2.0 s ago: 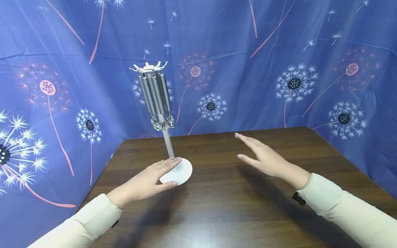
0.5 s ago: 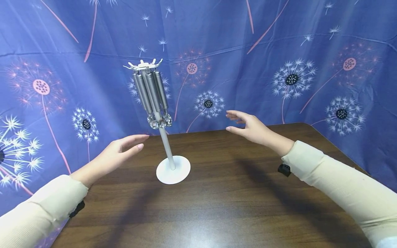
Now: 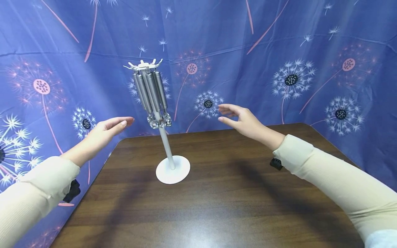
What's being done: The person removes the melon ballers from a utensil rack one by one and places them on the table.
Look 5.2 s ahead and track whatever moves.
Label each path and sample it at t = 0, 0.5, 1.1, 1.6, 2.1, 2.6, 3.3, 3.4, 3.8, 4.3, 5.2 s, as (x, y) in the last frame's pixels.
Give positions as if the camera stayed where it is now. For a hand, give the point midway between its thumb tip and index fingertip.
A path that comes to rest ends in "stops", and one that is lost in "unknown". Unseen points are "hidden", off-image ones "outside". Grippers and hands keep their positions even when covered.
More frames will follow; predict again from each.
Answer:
steel melon baller: hidden hidden hidden hidden hidden (163, 96) (165, 95) (165, 95) (167, 92) (169, 90) (177, 92)
left hand: (132, 121) (134, 113) (133, 92) (131, 74) (136, 63) (140, 60) (140, 58) (141, 59) (140, 59) (139, 60) (132, 61)
right hand: (221, 112) (212, 107) (200, 103) (187, 96) (175, 94) (168, 92) (167, 92) (167, 91) (169, 90) (170, 86) (180, 89)

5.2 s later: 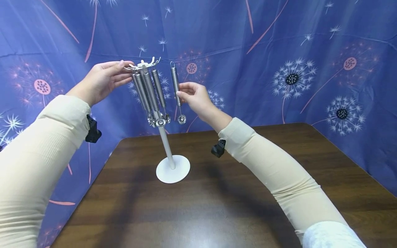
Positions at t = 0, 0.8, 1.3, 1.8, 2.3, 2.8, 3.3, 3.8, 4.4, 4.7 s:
steel melon baller: (177, 92) (189, 103) (192, 115) (195, 121) (196, 130) (195, 136) (194, 142) (195, 148) (195, 157) (195, 160)
right hand: (179, 89) (191, 101) (195, 111) (198, 118) (199, 127) (198, 133) (197, 139) (198, 144) (198, 153) (198, 157)

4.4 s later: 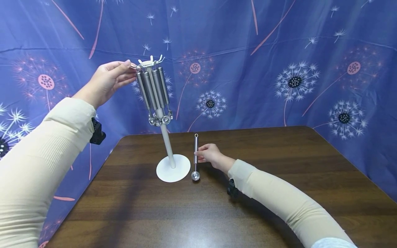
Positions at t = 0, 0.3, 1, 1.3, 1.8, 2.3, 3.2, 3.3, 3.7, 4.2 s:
steel melon baller: (196, 156) (196, 160) (196, 165) stops
right hand: (199, 153) (199, 157) (200, 163) (200, 163) (199, 163) (198, 163) (200, 158) (200, 156) (197, 147) (190, 124)

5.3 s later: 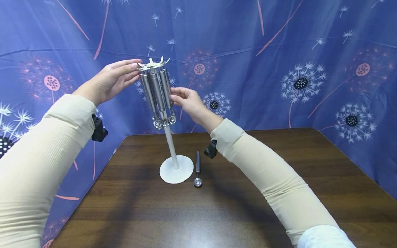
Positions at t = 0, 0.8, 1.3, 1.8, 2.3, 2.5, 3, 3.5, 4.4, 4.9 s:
steel oval melon baller: (169, 96) (178, 89) (183, 94) (186, 101) (188, 106) (188, 108) (191, 115) (195, 123) (198, 141) (202, 150)
right hand: (172, 92) (180, 88) (185, 95) (188, 101) (190, 105) (190, 108) (193, 115) (197, 123) (202, 141) (206, 148)

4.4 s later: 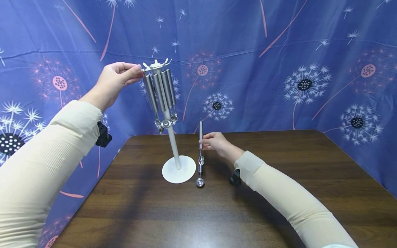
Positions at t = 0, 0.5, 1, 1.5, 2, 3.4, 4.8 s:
steel oval melon baller: (201, 141) (205, 150) (207, 158) (207, 165) (208, 168) stops
right hand: (204, 141) (209, 148) (210, 158) (212, 166) (212, 166) (213, 165) (200, 120)

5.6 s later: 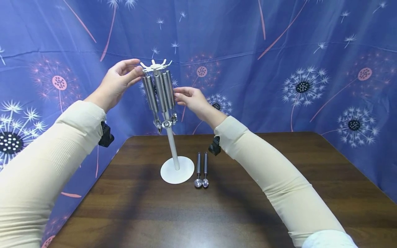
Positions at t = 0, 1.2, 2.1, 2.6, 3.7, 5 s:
steel melon baller: (171, 96) (178, 87) (186, 98) (190, 103) (206, 117) (216, 138)
right hand: (177, 91) (180, 87) (187, 99) (192, 105) (209, 117) (220, 139)

